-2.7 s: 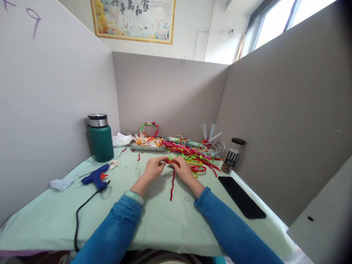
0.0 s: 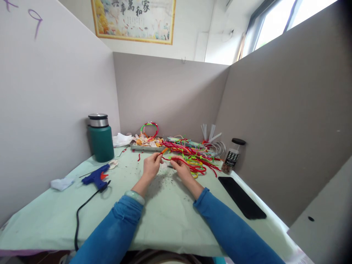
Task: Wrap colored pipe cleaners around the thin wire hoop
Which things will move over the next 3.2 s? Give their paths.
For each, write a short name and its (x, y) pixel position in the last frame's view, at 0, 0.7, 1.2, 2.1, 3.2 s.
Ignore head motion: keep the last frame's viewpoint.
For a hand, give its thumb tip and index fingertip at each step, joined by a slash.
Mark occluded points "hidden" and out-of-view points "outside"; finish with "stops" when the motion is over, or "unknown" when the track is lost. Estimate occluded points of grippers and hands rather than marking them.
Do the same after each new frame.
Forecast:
wire hoop wrapped with red, orange and green pipe cleaners: (164, 153) (167, 154) (170, 157) stops
left hand: (161, 155)/(163, 157) (164, 160)/(165, 158) (167, 162)/(170, 160) (169, 163)/(171, 163) (170, 163)/(172, 159)
right hand: (172, 161)/(172, 159) (171, 161)/(168, 165) (170, 162)/(168, 163) (171, 161)/(170, 163) (173, 159)/(171, 161)

